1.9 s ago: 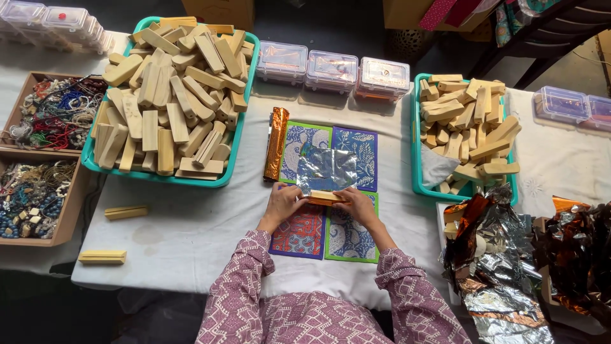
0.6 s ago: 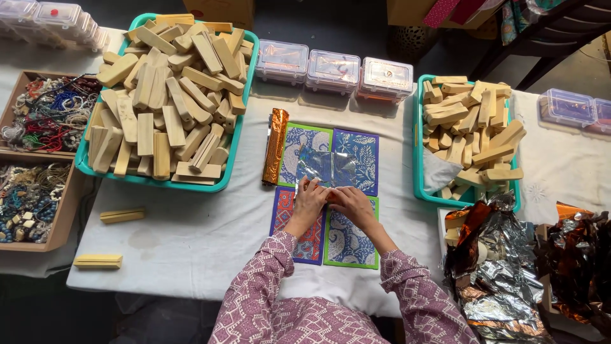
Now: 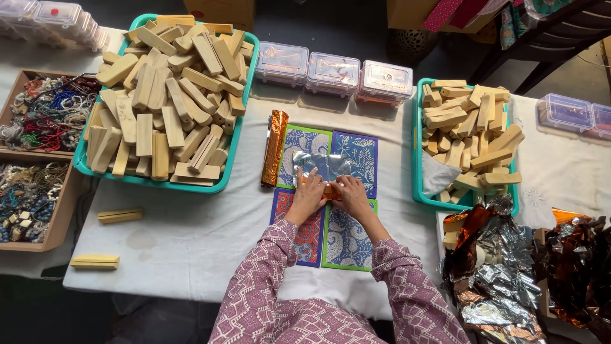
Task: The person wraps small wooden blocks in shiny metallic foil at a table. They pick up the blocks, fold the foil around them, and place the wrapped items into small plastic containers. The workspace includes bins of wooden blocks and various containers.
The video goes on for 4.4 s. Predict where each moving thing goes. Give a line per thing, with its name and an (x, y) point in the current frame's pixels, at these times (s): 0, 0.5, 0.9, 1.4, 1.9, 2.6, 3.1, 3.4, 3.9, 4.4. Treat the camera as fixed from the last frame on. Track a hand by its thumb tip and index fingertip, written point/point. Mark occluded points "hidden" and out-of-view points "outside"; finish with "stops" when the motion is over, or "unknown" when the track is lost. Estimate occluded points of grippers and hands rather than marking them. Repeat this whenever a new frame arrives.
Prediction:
left hand: (325, 199)/(325, 181) (299, 199)/(292, 186) (323, 198)/(320, 181) (322, 192)/(324, 178) (324, 179)/(323, 167) (322, 184)/(321, 161) (321, 184)/(318, 167) (321, 181)/(320, 168) (321, 169)/(319, 165) (324, 171)/(326, 162)
right hand: (332, 201)/(330, 182) (334, 201)/(331, 181) (334, 202)/(331, 182) (335, 196)/(339, 180) (336, 186)/(341, 174) (339, 175)/(341, 168) (335, 185)/(339, 171) (338, 180)/(341, 169) (341, 167)/(345, 166) (341, 165)/(346, 163)

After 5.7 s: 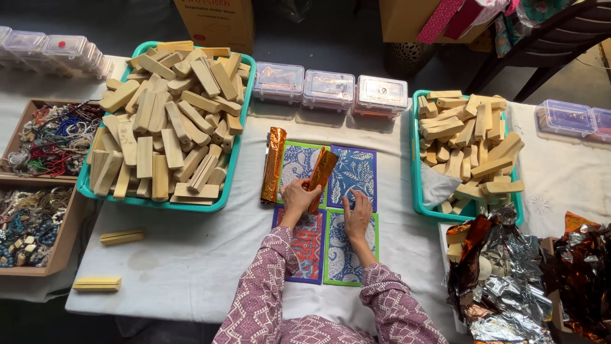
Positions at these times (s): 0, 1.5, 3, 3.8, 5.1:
copper and silver foil wrapper: (320, 175) (294, 162) (284, 159) (281, 162) (286, 169)
left hand: (321, 187)/(311, 182) (266, 211)/(256, 202) (288, 178)/(278, 164) (286, 185)/(277, 167) (333, 236)/(323, 210)
right hand: (342, 196)/(351, 187) (292, 165)/(304, 168) (296, 171)/(298, 167) (283, 176)/(291, 167) (381, 224)/(386, 210)

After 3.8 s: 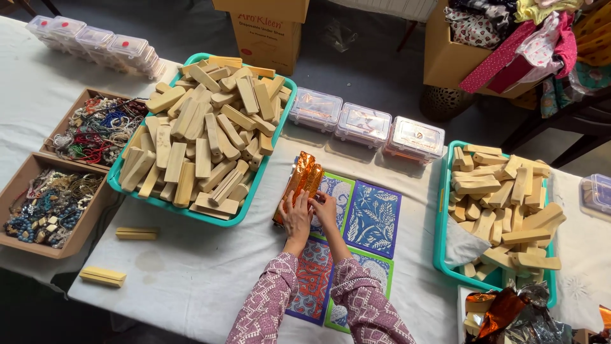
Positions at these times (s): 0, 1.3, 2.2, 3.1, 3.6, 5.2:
white wiping cloth: (463, 245) (463, 245) (470, 215) (343, 240) (336, 240) (334, 242)
left hand: (312, 209)/(306, 190) (351, 271)/(345, 241) (349, 268)/(345, 244) (339, 238)/(339, 232) (332, 244)/(329, 237) (325, 241)/(322, 237)
right hand: (309, 198)/(318, 190) (405, 269)/(412, 255) (456, 220)/(464, 216) (365, 251)/(375, 232) unknown

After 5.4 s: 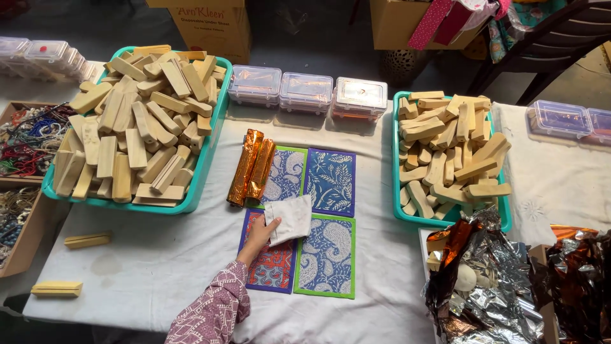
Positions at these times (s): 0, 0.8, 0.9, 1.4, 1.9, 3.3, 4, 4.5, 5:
white wiping cloth: (288, 219) (288, 219) (287, 216) (245, 192) (328, 215) (318, 239) (302, 269) (295, 264) (293, 258)
clear plastic hinged box: hidden hidden hidden (289, 212) (294, 207) (289, 224) (292, 217) (301, 219) (311, 223)
left hand: (280, 218)/(278, 216) (279, 217)/(277, 215) (278, 216)/(275, 214) (245, 202)/(240, 194) (284, 202)/(285, 197) (298, 206)/(293, 202) (306, 231)/(314, 212) (306, 222)/(307, 203) (290, 204)/(292, 198)

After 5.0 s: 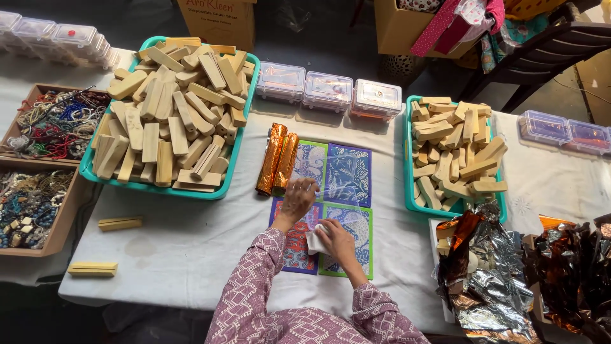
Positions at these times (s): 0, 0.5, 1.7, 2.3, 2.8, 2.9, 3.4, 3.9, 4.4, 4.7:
white wiping cloth: (316, 240) (325, 208) (327, 202) (327, 204) (324, 207) (324, 205) (334, 202) (328, 208) (311, 205) (335, 201)
left hand: (312, 190)/(315, 184) (320, 227)/(305, 194) (317, 220)/(309, 211) (247, 221)/(245, 219) unknown
right hand: (318, 229)/(322, 221) (344, 197)/(344, 189) (331, 205)/(333, 195) (330, 206)/(333, 195) (328, 207)/(331, 198) (328, 206)/(331, 199) (343, 210)/(336, 205) (336, 217)/(328, 215) (317, 207)/(313, 203) (343, 202)/(341, 201)

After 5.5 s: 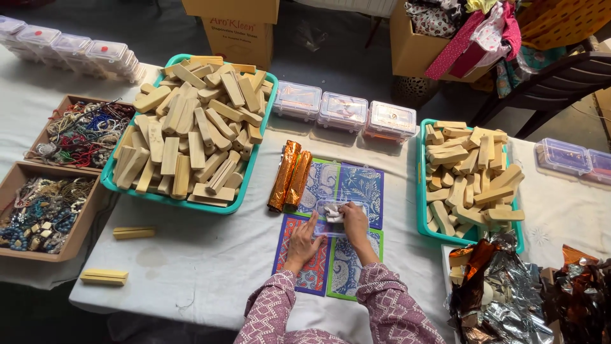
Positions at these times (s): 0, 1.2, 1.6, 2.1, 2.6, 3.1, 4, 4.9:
copper and silver foil wrapper: (298, 181) (298, 181) (298, 181) (298, 181) (298, 181) (303, 173) (323, 205) (347, 222)
white wiping cloth: (332, 212) (341, 217) (324, 216) (468, 205) (450, 216) stops
left hand: (323, 238)/(315, 210) (323, 237)/(315, 210) (322, 236)/(316, 209) (324, 235)/(317, 209) (312, 211)/(307, 201) (307, 183)/(301, 158) (332, 215)/(314, 202) (338, 228)/(339, 216)
right hand: (343, 213)/(339, 211) (345, 226)/(345, 222) (325, 225)/(323, 220) (451, 211)/(459, 205) (369, 222)/(375, 211) (330, 250)/(335, 233) (341, 215)/(338, 207) (350, 226)/(347, 218)

